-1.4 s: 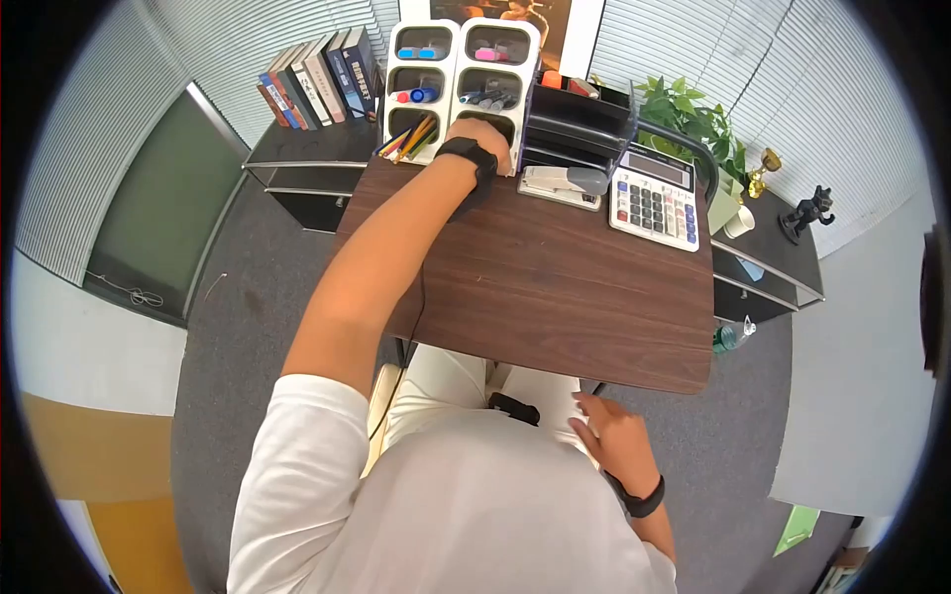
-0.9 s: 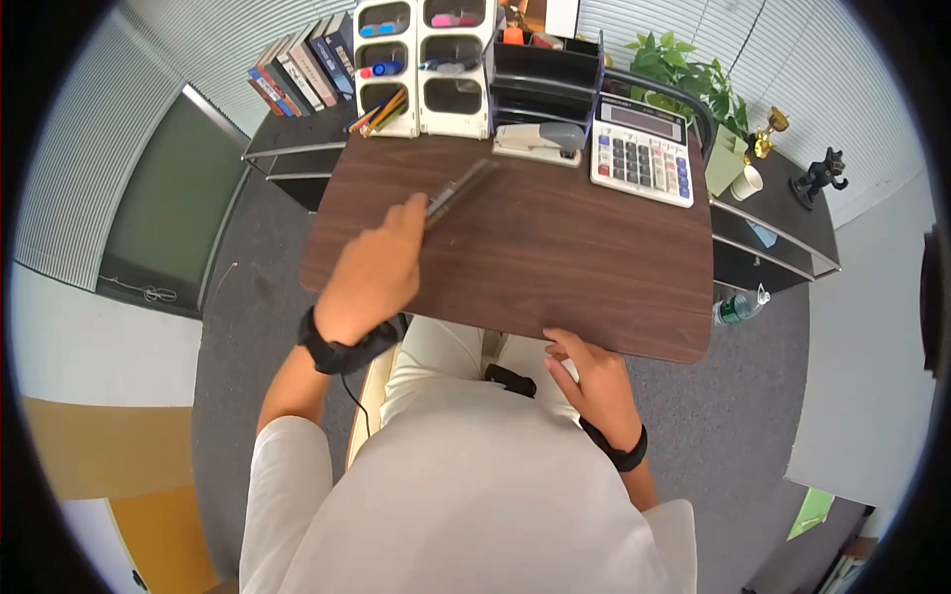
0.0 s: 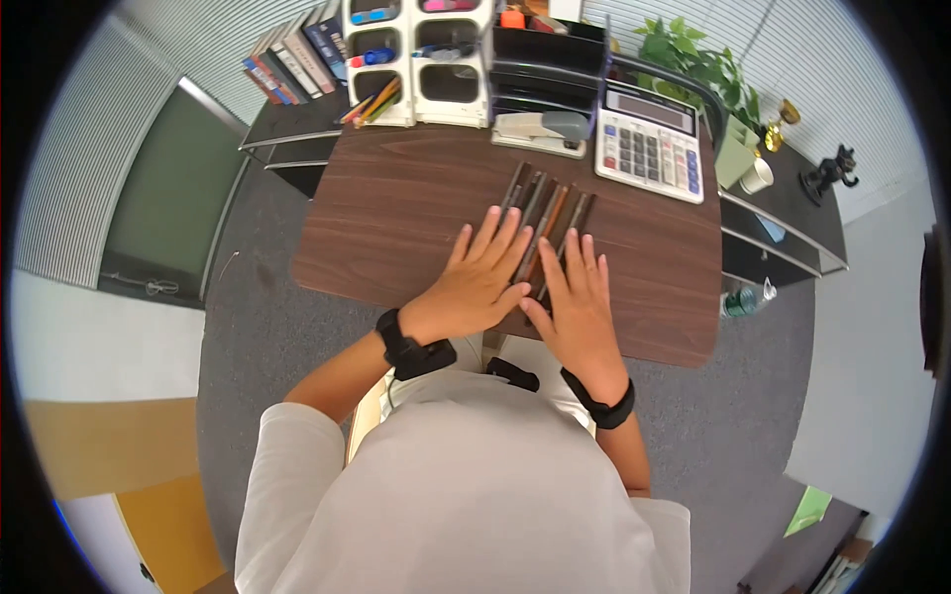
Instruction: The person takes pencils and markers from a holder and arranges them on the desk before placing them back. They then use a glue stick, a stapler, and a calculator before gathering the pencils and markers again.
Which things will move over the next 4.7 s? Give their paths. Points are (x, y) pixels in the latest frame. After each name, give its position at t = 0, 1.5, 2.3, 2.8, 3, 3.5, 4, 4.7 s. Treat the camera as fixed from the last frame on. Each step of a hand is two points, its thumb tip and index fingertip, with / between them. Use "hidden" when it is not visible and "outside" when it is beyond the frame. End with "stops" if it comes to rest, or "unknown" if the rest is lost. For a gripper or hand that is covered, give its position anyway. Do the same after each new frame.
bunch of dark pencils: (541, 233) (537, 238) (510, 241) stops
bunch of colored pencils: (374, 102) (461, 224) (449, 228) (455, 222) stops
bunch of red, blue and white markers: (371, 58) (371, 58) (371, 58) (371, 58) (381, 51) (363, 54) (386, 206) (420, 214)
left hand: (525, 294)/(526, 228) (456, 243)/(426, 184) (467, 312)/(469, 250) (414, 185)/(400, 133) (374, 49)/(347, 47) (347, 62)/(344, 54) (396, 234)/(359, 188) (416, 251)/(416, 202)
right hand: (526, 301)/(547, 242) (527, 292)/(565, 235) (479, 299)/(507, 235) (473, 312)/(495, 238) (477, 306)/(511, 233) (501, 303)/(525, 238) (501, 304)/(521, 241) (503, 287)/(537, 231)

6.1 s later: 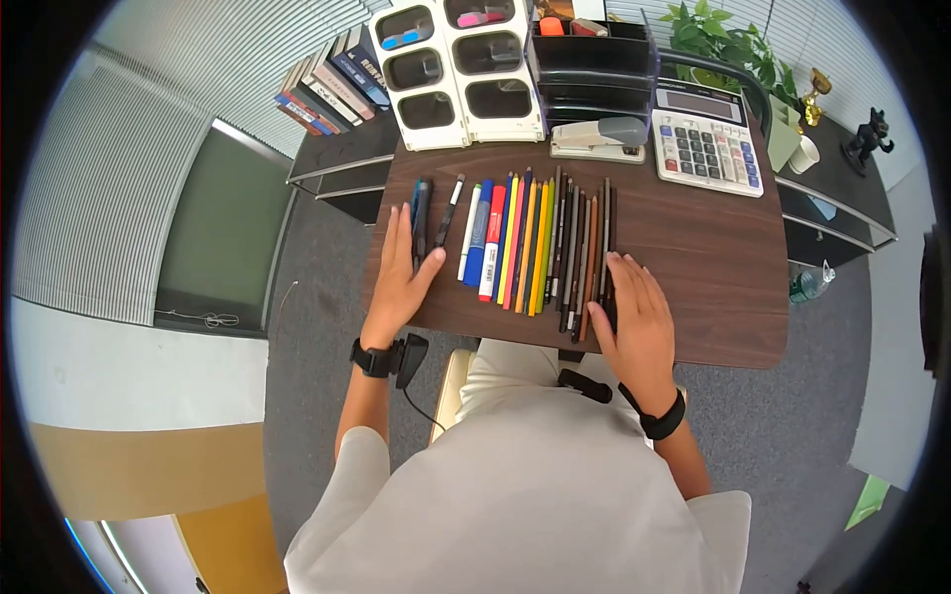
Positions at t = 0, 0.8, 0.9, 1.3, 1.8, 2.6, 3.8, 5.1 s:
bunch of red, blue and white markers: (481, 239) (521, 243) stops
bunch of black and blue pens: (429, 220) (484, 219) (484, 219) (481, 236) stops
pair of blue highlighters: (400, 39) (400, 39) (400, 39) (398, 40) (395, 41) (450, 218) stops
pink highlighter: (475, 19) (475, 19) (475, 19) (475, 19) (475, 19) (475, 19) (418, 229) (422, 227)
left hand: (439, 252)/(413, 207) (514, 281)/(492, 220) (510, 274)/(485, 214) (407, 43)/(396, 24) (375, 59)/(383, 32) (464, 274)/(454, 212) (410, 273)/(413, 251) (416, 266)/(392, 237)
right hand: (596, 305)/(614, 258) (652, 232)/(678, 203) (656, 250)/(676, 225) (654, 239)/(664, 222) (658, 226)/(665, 207) (647, 233)/(650, 208) (641, 239)/(644, 212) (640, 218)/(650, 206)

